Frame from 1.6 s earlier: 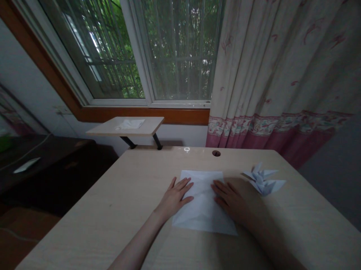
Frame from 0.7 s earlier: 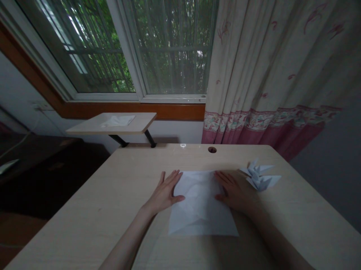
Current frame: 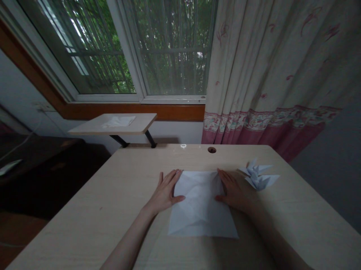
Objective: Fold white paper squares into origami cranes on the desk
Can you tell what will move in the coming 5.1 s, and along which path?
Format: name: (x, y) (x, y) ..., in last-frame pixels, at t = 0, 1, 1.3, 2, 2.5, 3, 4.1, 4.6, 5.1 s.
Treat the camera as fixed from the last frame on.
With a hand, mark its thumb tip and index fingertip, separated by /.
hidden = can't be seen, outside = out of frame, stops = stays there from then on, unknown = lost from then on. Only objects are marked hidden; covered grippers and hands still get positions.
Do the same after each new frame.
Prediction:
left hand: (185, 198)/(181, 171) (185, 191)/(183, 171) (178, 185)/(183, 170) (167, 177)/(176, 163) (176, 178)/(190, 184) (194, 200)/(199, 192) (201, 203)/(198, 185) (200, 202)/(197, 184) (198, 208)/(201, 187)
right hand: (217, 194)/(216, 171) (219, 188)/(218, 165) (221, 186)/(218, 165) (231, 179)/(237, 162) (233, 176)/(218, 175) (213, 199)/(205, 190) (205, 205)/(201, 187) (205, 205)/(202, 186) (206, 199)/(205, 181)

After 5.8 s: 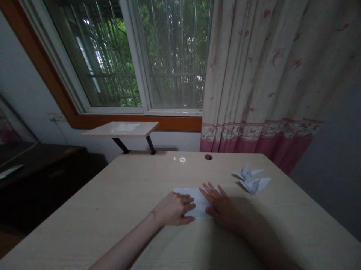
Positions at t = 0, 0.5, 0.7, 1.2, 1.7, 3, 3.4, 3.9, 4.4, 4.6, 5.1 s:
left hand: (195, 220)/(197, 210) (189, 213)/(194, 212) (191, 216)/(194, 204) (188, 215)/(196, 203) (183, 198)/(190, 196) (176, 187)/(180, 185) (179, 188)/(184, 183) (192, 203)/(195, 192) (193, 211)/(197, 195) stops
right hand: (204, 210)/(200, 192) (204, 225)/(199, 197) (205, 222)/(200, 197) (206, 214)/(201, 196) (213, 201)/(208, 195) (222, 191)/(220, 182) (218, 189)/(215, 180) (216, 190)/(217, 179) (219, 190)/(217, 184) (220, 188)/(216, 183) (219, 192)/(214, 181)

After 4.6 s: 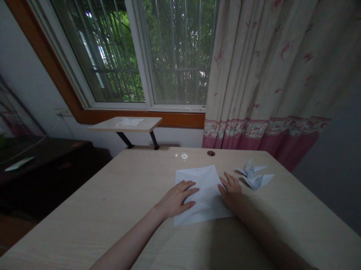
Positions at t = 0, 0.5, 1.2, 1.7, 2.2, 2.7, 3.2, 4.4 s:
white square sheet of origami paper: (201, 194) (202, 193) (203, 194) (194, 201) (193, 204) (189, 203) (190, 204) (194, 206)
left hand: (194, 204)/(199, 191) (194, 206)/(199, 192) (199, 220)/(199, 192) (197, 206)/(197, 185) (191, 187)/(192, 176) (174, 172)/(177, 166) (181, 179)/(185, 175) (194, 203)/(201, 190)
right hand: (222, 184)/(218, 179) (221, 188)/(216, 177) (219, 183)/(213, 176) (214, 197)/(207, 181) (210, 206)/(203, 186) (204, 215)/(197, 196) (204, 216)/(194, 201) (212, 200)/(212, 203)

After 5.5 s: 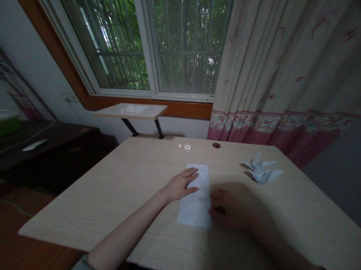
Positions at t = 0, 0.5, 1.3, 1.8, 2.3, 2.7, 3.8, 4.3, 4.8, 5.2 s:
white square sheet of origami paper: (196, 195) (196, 205) (196, 207) (197, 206) (196, 192) (196, 189) (196, 190) (200, 191) (206, 185) (205, 182)
left hand: (198, 191)/(200, 175) (200, 204)/(205, 184) (200, 207)/(205, 186) (201, 205)/(205, 183) (193, 179)/(194, 172) (186, 172)/(187, 170) (176, 163)/(178, 159) (175, 167)/(178, 160) (190, 176)/(188, 163) (188, 176)/(191, 175)
right hand: (210, 214)/(216, 219) (213, 197)/(215, 204) (219, 185)/(220, 191) (221, 182)/(221, 189) (209, 198)/(204, 201) (200, 219)/(195, 198) (210, 199)/(200, 191) (221, 191)/(211, 181) (221, 184)/(219, 172) (225, 180)/(220, 168)

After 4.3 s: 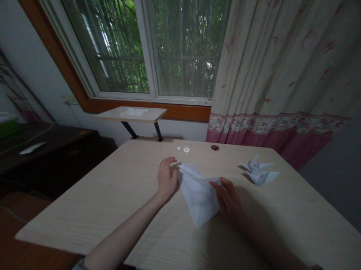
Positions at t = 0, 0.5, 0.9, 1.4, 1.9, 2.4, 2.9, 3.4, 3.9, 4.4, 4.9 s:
white square sheet of origami paper: (199, 194) (205, 188) (204, 184) (204, 185) (202, 195) (202, 194) (203, 194) (203, 192) (204, 189) (205, 186) (206, 190)
left hand: (174, 169)/(177, 162) (189, 179)/(187, 165) (187, 179)/(191, 177) (187, 180)/(198, 175) (191, 180)/(195, 177) (191, 181)/(193, 174) (190, 182)/(191, 174) (190, 181)/(190, 173) (189, 180)/(190, 171) (186, 178)/(189, 162) (190, 177)/(189, 164)
right hand: (220, 193)/(210, 183) (220, 186)/(218, 174) (224, 182)/(218, 170) (219, 186)/(212, 179) (220, 186)/(213, 184) (217, 182)/(217, 175) (216, 182)/(217, 175) (216, 182)/(218, 174) (218, 181)/(219, 170) (220, 181)/(221, 167) (231, 178)/(225, 166)

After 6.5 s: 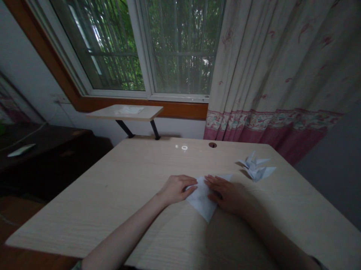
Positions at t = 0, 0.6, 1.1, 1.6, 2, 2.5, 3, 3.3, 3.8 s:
left hand: (196, 187)/(199, 184) (201, 192)/(201, 178) (200, 192)/(202, 177) (200, 192)/(201, 176) (200, 192)/(197, 174) (198, 192)/(197, 174) (195, 189)/(199, 175) (195, 210)/(200, 177) (196, 201)/(199, 180)
right hand: (209, 195)/(204, 182) (209, 193)/(203, 178) (209, 193)/(204, 178) (208, 194)/(204, 178) (207, 195)/(206, 176) (206, 194)/(209, 174) stops

